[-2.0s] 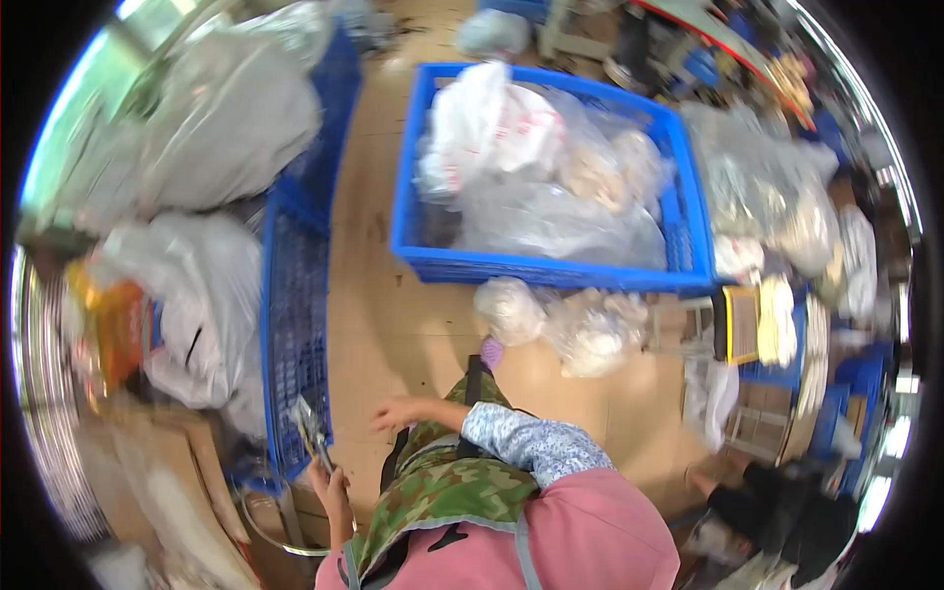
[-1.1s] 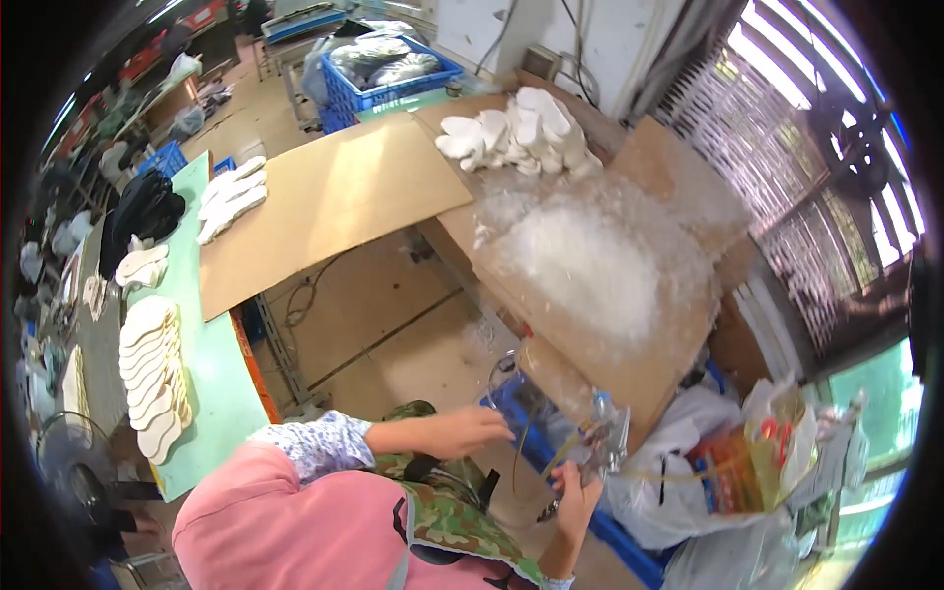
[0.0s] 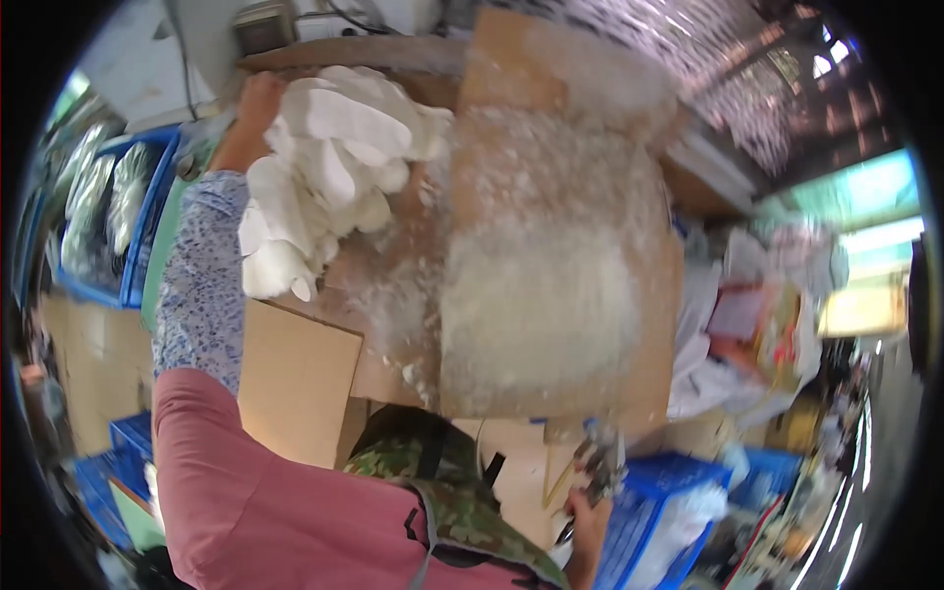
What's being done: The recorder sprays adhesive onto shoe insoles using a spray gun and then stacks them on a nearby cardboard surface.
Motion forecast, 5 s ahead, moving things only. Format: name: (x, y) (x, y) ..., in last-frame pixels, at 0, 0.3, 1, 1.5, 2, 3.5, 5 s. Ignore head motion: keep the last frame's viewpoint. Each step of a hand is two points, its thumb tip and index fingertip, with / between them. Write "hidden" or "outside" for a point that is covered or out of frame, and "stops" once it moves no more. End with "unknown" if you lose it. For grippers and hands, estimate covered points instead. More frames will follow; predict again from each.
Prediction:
metal spray gun: (599, 463) (604, 465) (652, 464) (630, 460) (611, 477) (608, 438) (540, 416)
white fleece insole: hidden hidden (566, 278) (649, 310) (568, 344) (530, 343) (546, 346)
left hand: (277, 88)/(274, 76) (277, 113)/(266, 96) (560, 289)/(576, 253) (647, 325)/(670, 298) (523, 349)/(542, 330) (569, 380)/(605, 362) (480, 346)/(480, 333)
right hand: (572, 494)/(580, 475) (579, 493)/(586, 471) (628, 490)/(637, 468) (609, 487)/(617, 467) (589, 503)/(596, 485) (582, 471)/(589, 448) (538, 448)/(540, 436)

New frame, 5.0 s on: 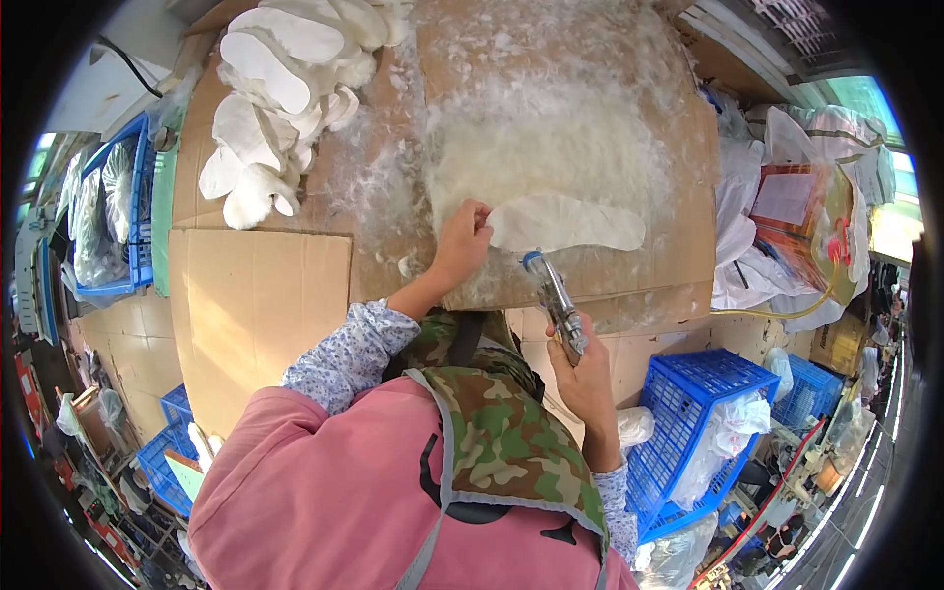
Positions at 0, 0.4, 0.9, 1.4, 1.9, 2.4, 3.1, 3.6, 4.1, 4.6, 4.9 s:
metal spray gun: (556, 302) (584, 298) (611, 300) (648, 302) (656, 304) (563, 307) (664, 275) (525, 249) (463, 270) (562, 288) (608, 307)
white fleece insole: (565, 223) (566, 223) (562, 223) (561, 224) (559, 223) (560, 221) (398, 242) (273, 429) (295, 475) (271, 495) (271, 495)
left hand: (486, 228)/(484, 213) (487, 228)/(487, 210) (560, 283)/(583, 268) (576, 278)/(596, 259) (571, 283)/(590, 265) (476, 224)/(477, 200) (347, 267)/(347, 246) (289, 469)/(280, 466) (306, 521)/(304, 516) (233, 392)/(221, 379) (243, 176)/(241, 145)
right hand: (555, 341)/(556, 327) (577, 341)/(581, 316) (599, 338)/(607, 318) (628, 337)/(637, 320) (636, 336)/(645, 320) (569, 344)/(573, 325) (639, 321)/(641, 319) (519, 308)/(519, 300) (477, 321)/(474, 307) (554, 336)/(552, 309) (591, 345)/(592, 324)

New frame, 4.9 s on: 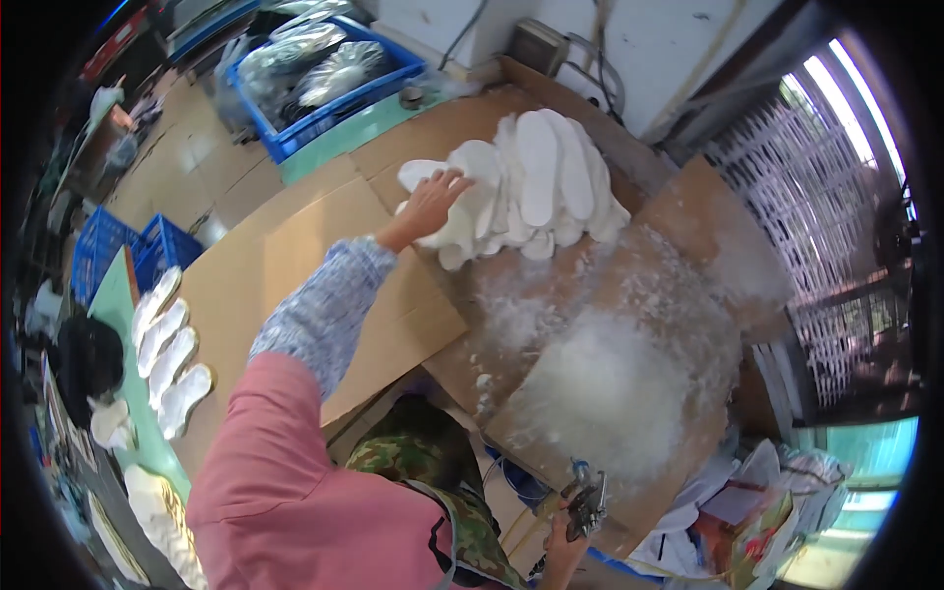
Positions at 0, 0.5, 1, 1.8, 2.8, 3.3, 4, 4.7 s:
metal spray gun: (586, 501) (584, 535) (577, 553) (557, 480) (555, 478) (570, 491) (596, 527) (567, 489)
white fleece insole: (475, 170) (605, 196) (601, 444) (569, 433) (571, 437) (573, 437) stops
left hand: (444, 204)/(468, 187) (566, 200)/(579, 186) (573, 486)/(593, 477) (529, 391)/(538, 382) (531, 394)/(541, 388) (529, 470)/(552, 472) (549, 482)/(575, 477) (529, 387)/(542, 376)
right hand: (556, 519)/(566, 506) (553, 545)/(566, 536) (547, 558)/(560, 549) (535, 503)/(553, 491) (534, 495)/(547, 487) (547, 508)/(560, 500) (573, 533)/(577, 533) (549, 505)/(558, 498)

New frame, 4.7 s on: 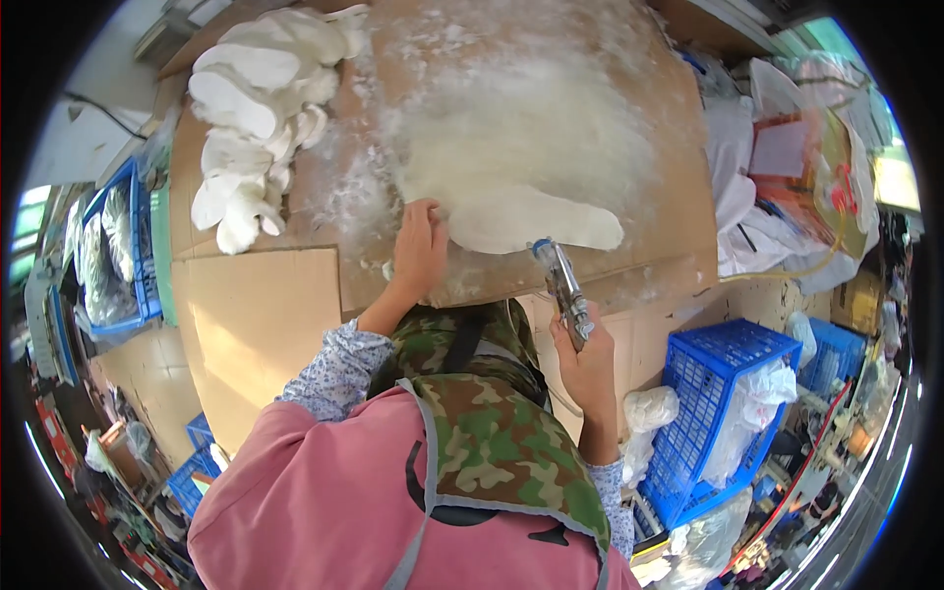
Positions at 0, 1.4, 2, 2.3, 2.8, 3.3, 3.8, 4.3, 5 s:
metal spray gun: (565, 291) (552, 268) (410, 317) (506, 323) (602, 310) (602, 320) (605, 350) (570, 300) (580, 267)
white fleece insole: (531, 220) (291, 459) (264, 480) stops
white fleece insole: hidden hidden hidden (237, 243) (263, 213) (293, 143) (583, 188) (556, 195) (555, 194)
left hand: (439, 228)/(438, 207) (317, 449)/(305, 439) (369, 535)/(364, 534) (314, 511)/(315, 513) (239, 239)/(236, 237) (268, 126)/(278, 86) (500, 211)/(522, 212) (466, 233)/(479, 227) (475, 237)/(482, 232)
right hand: (559, 324)/(565, 308) (562, 313)/(552, 292) (443, 353)/(435, 338) (523, 363)/(509, 349) (595, 354)/(589, 334) (585, 355)/(589, 334) (590, 383)/(596, 361) (569, 340)/(574, 308) (578, 303)/(583, 283)

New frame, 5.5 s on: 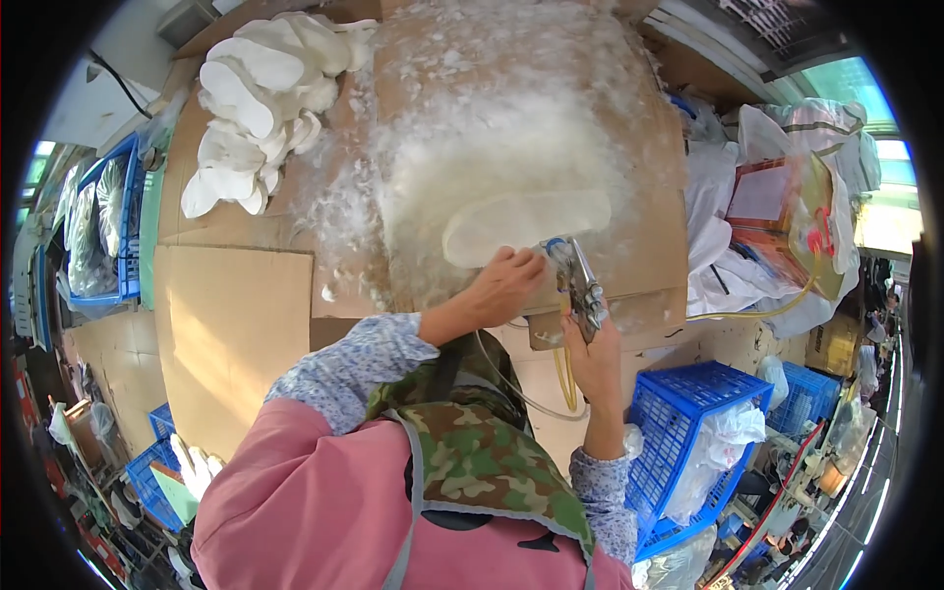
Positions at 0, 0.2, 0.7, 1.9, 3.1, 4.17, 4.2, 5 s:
metal spray gun: (580, 285) (602, 276) (629, 259) (571, 282) (390, 313) (513, 289) (514, 292) (588, 329)
white fleece insole: (527, 224) (524, 225) (522, 226) (524, 222) (307, 519) (273, 535) (273, 535) hidden
white fleece insole: hidden hidden hidden hidden hidden (202, 192) (204, 192) (413, 125)
left hand: (526, 288)/(533, 279) (562, 275)/(565, 263) (555, 287)/(569, 268) (451, 251)/(445, 232) (341, 542)/(327, 541) (205, 207)/(198, 199) (203, 204)/(196, 195) (376, 121)/(391, 92)
right hand: (569, 318)/(576, 306) (587, 306)/(593, 296) (614, 287)/(620, 279) (565, 321)/(565, 304) (434, 369)/(419, 328) (508, 342)/(504, 313) (509, 341)/(506, 313) (563, 367)/(573, 339)

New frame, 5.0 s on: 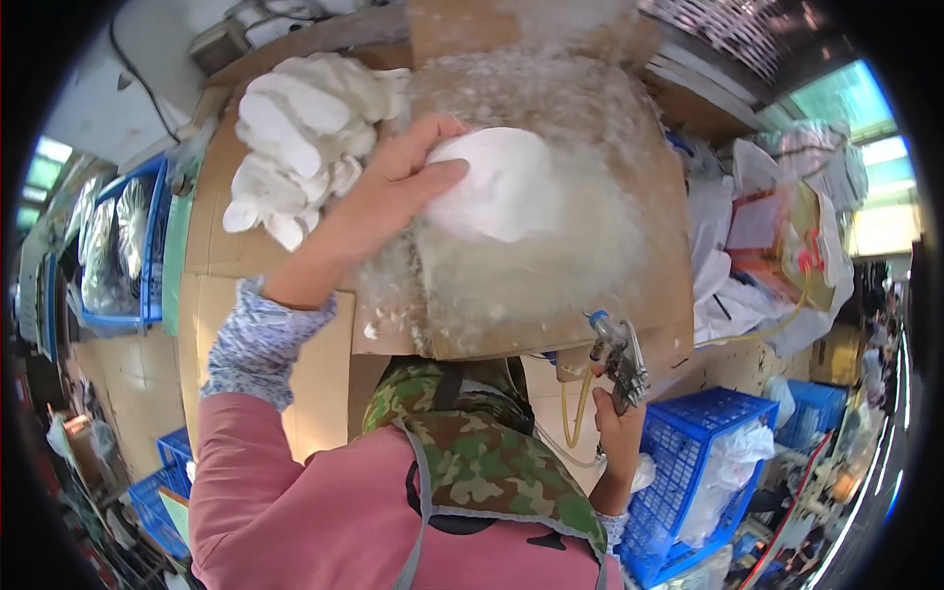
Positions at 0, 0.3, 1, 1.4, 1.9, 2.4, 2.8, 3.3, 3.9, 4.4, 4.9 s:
metal spray gun: (619, 358) (630, 380) (607, 374) (593, 361) (589, 327) (548, 339) (584, 342) (587, 354) (539, 352) (568, 338) (597, 330)
white fleece insole: (494, 183) (576, 265) (544, 280) (559, 277) stops
left hand: (462, 177)/(470, 150) (504, 267)/(505, 243) (585, 306)/(608, 287) (504, 273)/(513, 258) (534, 270)/(541, 260) (472, 292)/(472, 271) (478, 305)/(490, 280) (454, 301)/(455, 291) (474, 295)/(473, 284) (474, 295)/(469, 280) (470, 297)/(468, 278)
right hand: (599, 393)/(607, 367) (610, 408)/(614, 392) (592, 406)/(594, 388) (585, 395)/(587, 374) (576, 362)/(577, 344) (547, 373)/(548, 350) (573, 381)/(575, 362) (578, 395)/(577, 374) (540, 386)/(543, 362) (563, 371)/(567, 357) (589, 362)/(593, 353)

